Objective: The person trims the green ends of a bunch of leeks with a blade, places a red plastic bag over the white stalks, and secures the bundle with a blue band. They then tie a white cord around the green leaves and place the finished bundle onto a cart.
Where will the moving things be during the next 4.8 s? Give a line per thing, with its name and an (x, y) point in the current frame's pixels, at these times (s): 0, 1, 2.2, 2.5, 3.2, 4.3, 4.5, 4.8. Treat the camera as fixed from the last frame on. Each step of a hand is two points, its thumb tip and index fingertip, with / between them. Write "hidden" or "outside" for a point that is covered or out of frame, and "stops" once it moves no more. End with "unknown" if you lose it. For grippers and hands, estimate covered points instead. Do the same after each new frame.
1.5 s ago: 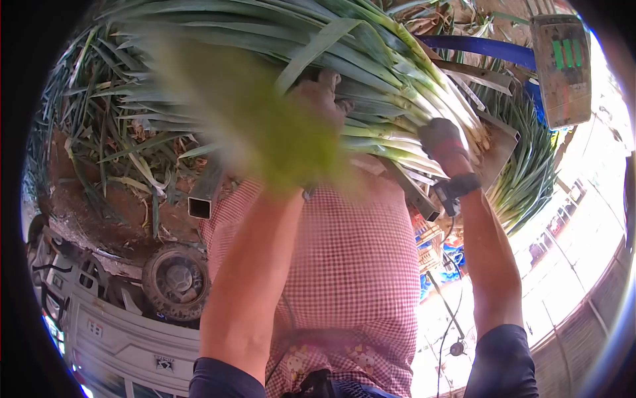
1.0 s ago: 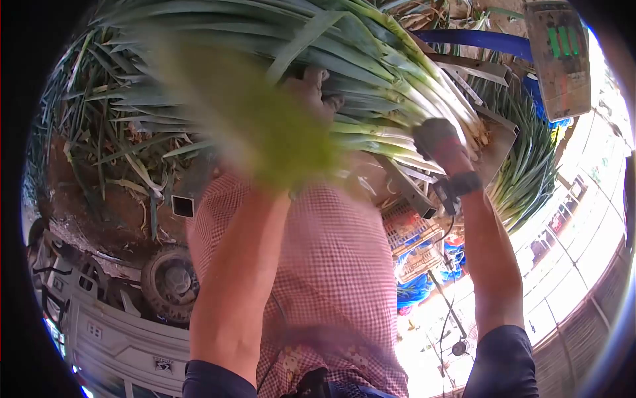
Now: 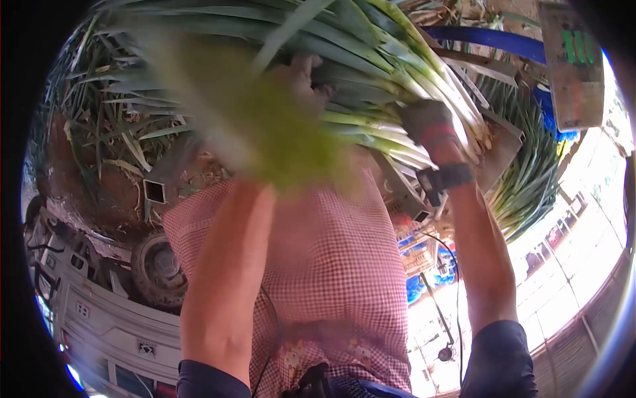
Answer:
bunch of leeks: (368, 80) (361, 74) (370, 66) (363, 73) (360, 84) (360, 89) stops
left hand: (335, 91)/(312, 63) (330, 88)/(307, 62) (329, 89)/(313, 64) (348, 95)/(334, 72) (374, 15)/outside (366, 14)/(369, 0) (367, 13)/outside (372, 14)/outside
right hand: (396, 108)/(406, 123) (373, 128)/(379, 126) (409, 86)/(410, 103) (439, 100)/(439, 113) (416, 30)/(419, 27) (404, 22)/(408, 26) (417, 37)/(423, 38) (426, 48)/(428, 51)

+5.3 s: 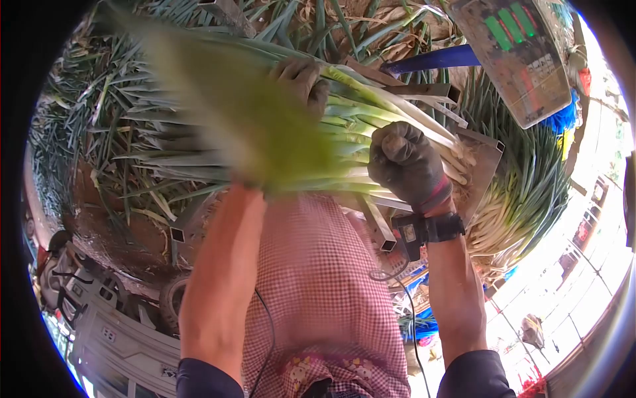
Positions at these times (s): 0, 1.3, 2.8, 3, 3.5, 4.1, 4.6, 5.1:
bunch of leeks: (343, 129) (321, 119) stops
long knife: hidden hidden hidden (90, 161) (171, 114) (212, 89) (210, 105) (194, 123)
bunch of green leek tops: hidden hidden hidden hidden hidden (191, 115) (194, 148) (174, 163)
left hand: (323, 81)/(318, 65) (186, 272)/(194, 272) (164, 261)/(169, 260) (113, 202)/(117, 202) (138, 37)/(146, 40) (252, 43)/(248, 48) (242, 92)/(250, 90) (219, 104)/(222, 103)
right hand: (391, 138)/(382, 149) (181, 227)/(191, 223) (85, 236)/(81, 216) (94, 251)/(98, 241) (133, 222)/(139, 213) (138, 187)/(165, 133) (156, 179)/(182, 134) (143, 192)/(168, 145)

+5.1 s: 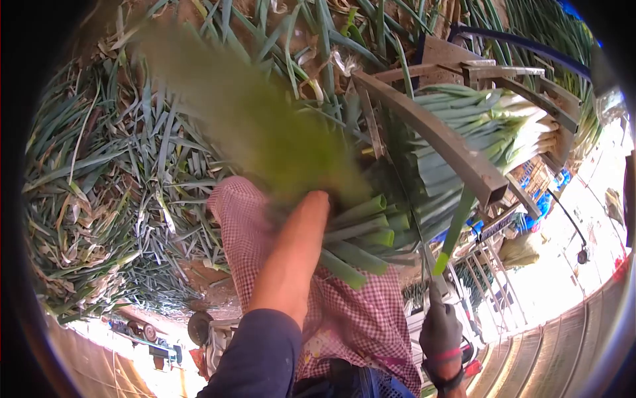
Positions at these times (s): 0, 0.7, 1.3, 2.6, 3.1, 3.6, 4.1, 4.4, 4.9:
long knife: (417, 229) (407, 228) (402, 266) (205, 308) (290, 275) (404, 218) (412, 276) (348, 214) (238, 164)
short green leaf strip: hidden hidden hidden hidden (229, 320) (285, 310) (337, 296) (348, 315) (356, 304)
left hand: (352, 157)/(344, 149) (342, 162)/(335, 157) (332, 170)/(325, 165) (180, 376)/(183, 376) (219, 291)/(221, 280) (349, 241)/(340, 223) (338, 271)/(331, 265) (340, 296)/(333, 287) (340, 283)/(337, 275)
right hand: (435, 306)/(436, 271) (404, 271)/(405, 253) (413, 302)/(416, 290) (180, 365)/(181, 357) (302, 310)/(302, 292) (395, 275)/(404, 262) (417, 296)/(418, 289) (394, 287)/(391, 276) (453, 265)/(454, 263)

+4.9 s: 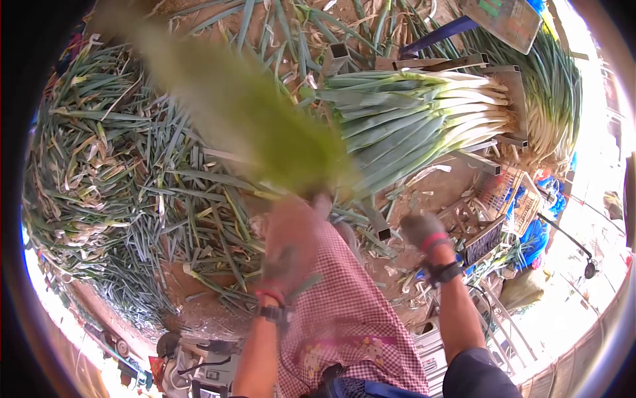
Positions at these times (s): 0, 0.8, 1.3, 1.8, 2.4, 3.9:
metal end plate with rails: (516, 104) (516, 104) (516, 104) (516, 104) (516, 104) (551, 108)
long green leek leaf: hidden (456, 80) (449, 95) (530, 100) hidden hidden
short green leaf strip: (306, 285) (376, 255) hidden hidden hidden hidden
left hand: (289, 252)/(288, 248) (370, 199)/(361, 187) (430, 136)/(417, 105) (411, 131)/(396, 105) (447, 132)/(432, 115) (456, 132)/(445, 87)
right hand: (406, 227)/(409, 229) (447, 104)/(445, 105) (447, 113)/(443, 111) (549, 119)/(548, 111) (521, 168)/(521, 158) (557, 122)/(555, 123)

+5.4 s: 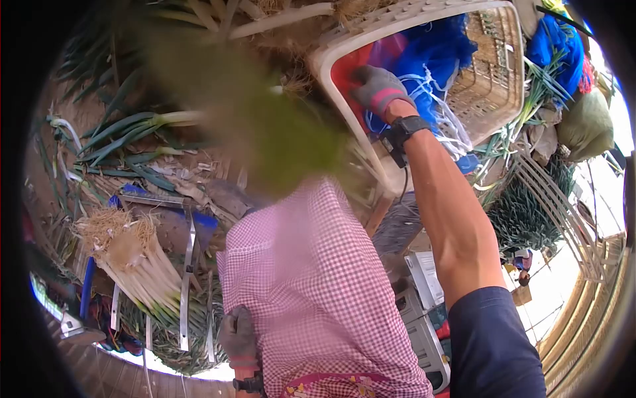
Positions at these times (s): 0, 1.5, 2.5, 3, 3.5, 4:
red plastic bag: (356, 72) (195, 250) (176, 259) (209, 261) (218, 251) (202, 236)
left hand: (241, 314)/(242, 314) (179, 277)/(170, 260) (158, 289)/(166, 274) (183, 279)/(186, 268) (203, 279)/(192, 264) (222, 274)/(222, 263)
right hand: (354, 84)/(359, 78) (239, 208)/(248, 217) (189, 248)/(184, 242) (217, 266)/(217, 263) (233, 269)/(241, 272) (217, 288)/(230, 279)

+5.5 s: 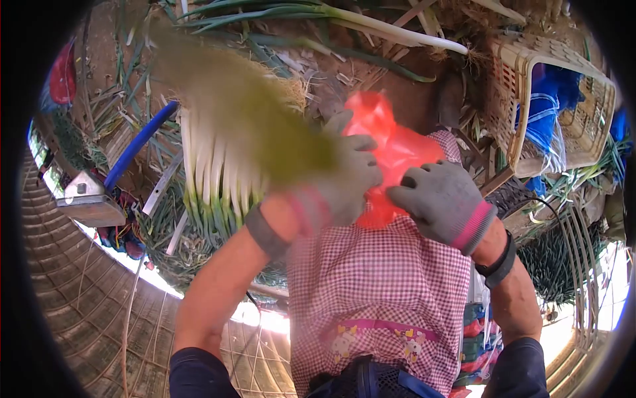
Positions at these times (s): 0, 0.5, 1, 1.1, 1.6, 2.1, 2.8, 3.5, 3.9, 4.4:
bunch of leeks: (221, 169) (221, 169) (221, 169) (221, 169) (221, 169) (221, 169) (221, 169) (218, 159) (210, 160) (213, 152)
red plastic bag: (390, 154) (313, 199) (250, 83) (259, 80) (272, 87) (270, 95) (208, 68) (219, 68) (220, 68) (212, 64)
left hand: (362, 202)/(377, 174) (255, 218)/(256, 207) (190, 65)/(194, 50) (198, 65)/(205, 52) (204, 79)/(214, 71) (188, 97)/(194, 87) (175, 109)/(185, 100) (201, 130)/(192, 120) (192, 134)/(188, 123) (196, 127)/(189, 119)
right hand: (414, 207)/(403, 198) (383, 150)/(371, 124) (297, 80)/(306, 70) (305, 79)/(309, 73) (300, 78)/(297, 82) (298, 116)/(295, 114) (203, 107)/(205, 97) (207, 109)/(211, 101) (211, 106)/(214, 98) (219, 101)/(216, 95)

